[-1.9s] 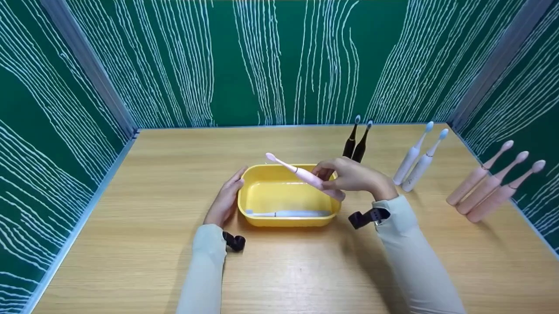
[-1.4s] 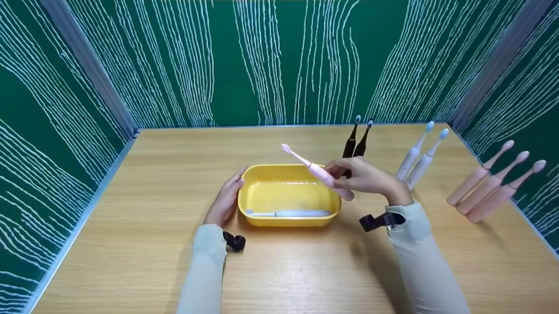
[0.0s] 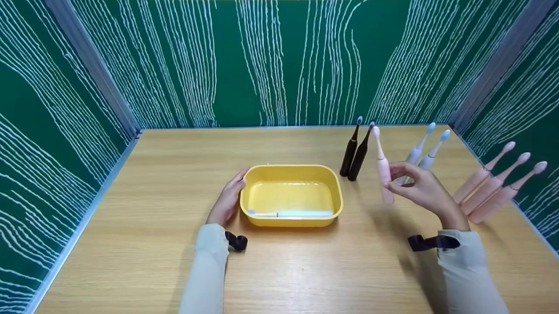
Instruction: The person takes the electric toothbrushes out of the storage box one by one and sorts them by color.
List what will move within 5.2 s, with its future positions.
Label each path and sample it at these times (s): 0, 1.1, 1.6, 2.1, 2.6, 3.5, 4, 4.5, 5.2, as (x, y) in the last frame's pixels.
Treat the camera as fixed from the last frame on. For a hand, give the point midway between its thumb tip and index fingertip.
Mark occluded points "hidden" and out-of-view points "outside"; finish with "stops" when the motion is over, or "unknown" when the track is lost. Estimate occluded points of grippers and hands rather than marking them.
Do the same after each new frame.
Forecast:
pink electric toothbrush: (383, 169) (436, 172) (448, 176) (454, 179) (458, 182) stops
right hand: (396, 177) (445, 178) (457, 180) (464, 183) (466, 185) (469, 181) (475, 182) (483, 183) (469, 177)

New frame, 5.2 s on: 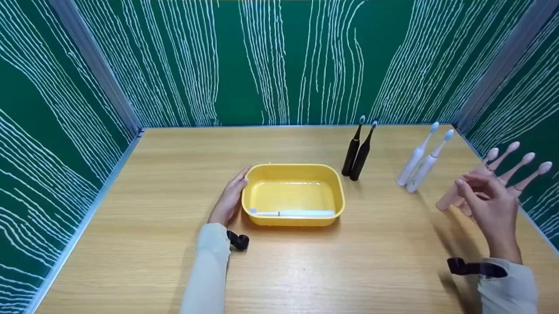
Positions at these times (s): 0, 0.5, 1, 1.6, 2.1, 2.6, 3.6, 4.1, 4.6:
right hand: (472, 177) (438, 175) (410, 172) (382, 170) (358, 172) (341, 177) (317, 189) (315, 197) (309, 207)

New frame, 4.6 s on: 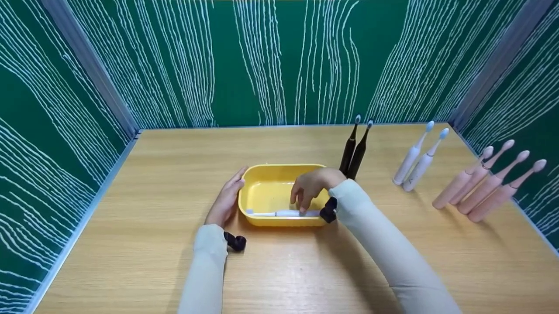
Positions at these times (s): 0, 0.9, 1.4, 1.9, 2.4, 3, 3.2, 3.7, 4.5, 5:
white electric toothbrush: (291, 214) (291, 214) (291, 214) (291, 217) (290, 217) (291, 218) (292, 217) (292, 214) (292, 200) (294, 194)
right hand: (307, 207) (305, 213) (305, 213) (307, 215) (308, 217) (310, 217) (311, 216) (310, 214) (310, 201) (312, 196)

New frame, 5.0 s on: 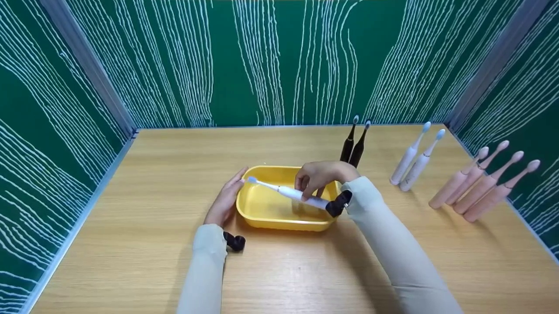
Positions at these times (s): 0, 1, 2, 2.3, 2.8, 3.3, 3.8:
white electric toothbrush: (293, 194) (303, 173) (331, 157) (343, 156) (366, 153) (380, 158) (390, 161)
right hand: (310, 196) (320, 177) (345, 162) (356, 162) (379, 157) (391, 163) (400, 167)

